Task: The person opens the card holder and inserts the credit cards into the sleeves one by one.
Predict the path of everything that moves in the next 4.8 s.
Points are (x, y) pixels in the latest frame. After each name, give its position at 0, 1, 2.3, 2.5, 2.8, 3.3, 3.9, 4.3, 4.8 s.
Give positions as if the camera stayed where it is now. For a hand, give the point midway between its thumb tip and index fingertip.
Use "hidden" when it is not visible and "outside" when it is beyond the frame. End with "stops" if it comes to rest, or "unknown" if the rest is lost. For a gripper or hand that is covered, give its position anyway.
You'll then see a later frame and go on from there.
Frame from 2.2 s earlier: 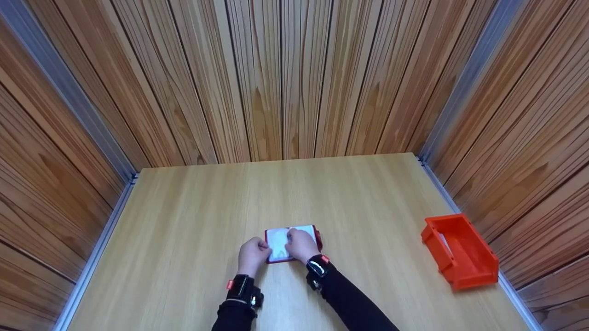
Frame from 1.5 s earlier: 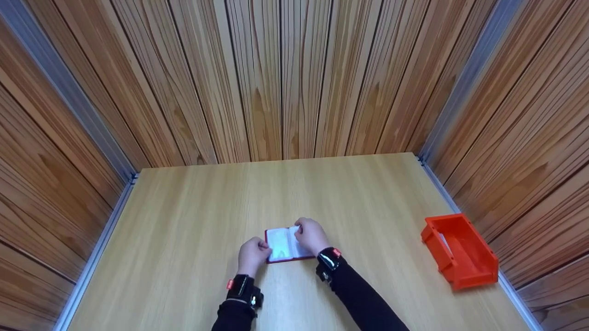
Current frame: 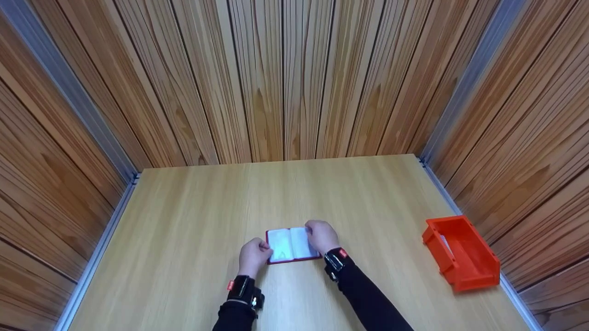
right hand: (312, 231) (304, 236) (288, 241) stops

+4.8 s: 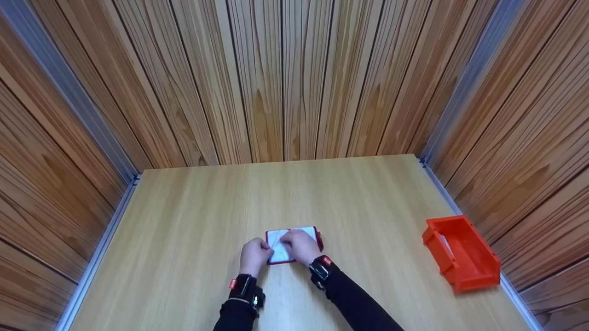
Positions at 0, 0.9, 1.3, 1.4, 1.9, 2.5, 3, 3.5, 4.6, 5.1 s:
right hand: (288, 243) (312, 230) (335, 227) (341, 227) (373, 224) (405, 221) (433, 225) (446, 238) unknown

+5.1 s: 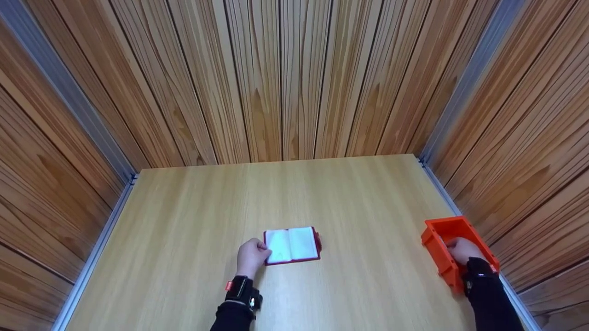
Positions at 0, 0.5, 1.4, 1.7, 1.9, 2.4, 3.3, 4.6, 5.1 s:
white credit card with dark emblem: hidden (447, 248) (445, 242) (447, 242) (450, 243) (454, 241) (450, 219) (379, 216) (350, 223)

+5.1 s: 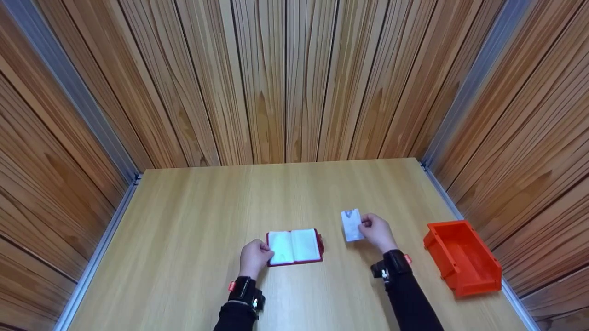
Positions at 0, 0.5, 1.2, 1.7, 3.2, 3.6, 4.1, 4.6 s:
white credit card with dark emblem: (352, 225) (330, 229) (316, 230) (303, 238) (298, 242) (296, 243) (292, 245) (287, 247)
right hand: (366, 225) (343, 228) (328, 229) (315, 233) (309, 238) (307, 239) (303, 242) (299, 243)

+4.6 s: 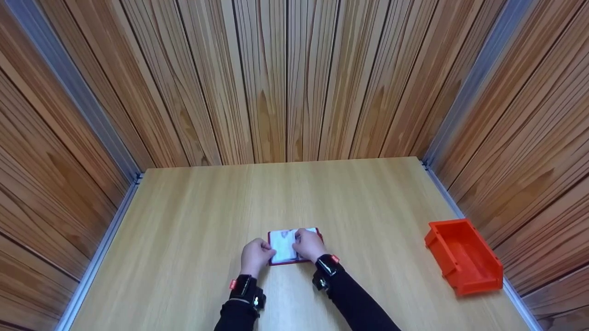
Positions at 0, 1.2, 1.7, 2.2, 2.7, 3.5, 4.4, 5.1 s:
right hand: (300, 242) (296, 247) (298, 248) (296, 246) (296, 245) (303, 234) (313, 230) (311, 233)

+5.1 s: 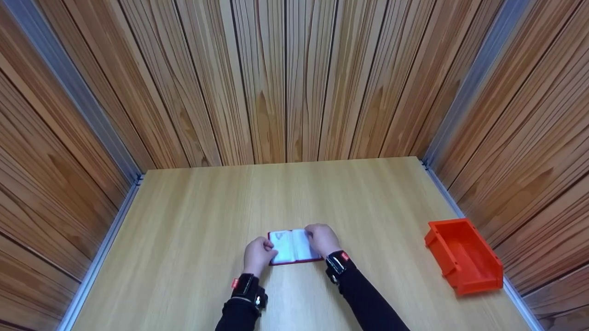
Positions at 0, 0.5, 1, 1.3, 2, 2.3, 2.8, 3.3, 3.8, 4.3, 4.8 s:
right hand: (311, 233) (311, 239) (307, 239) (303, 240) (296, 241) (293, 242) (292, 241) stops

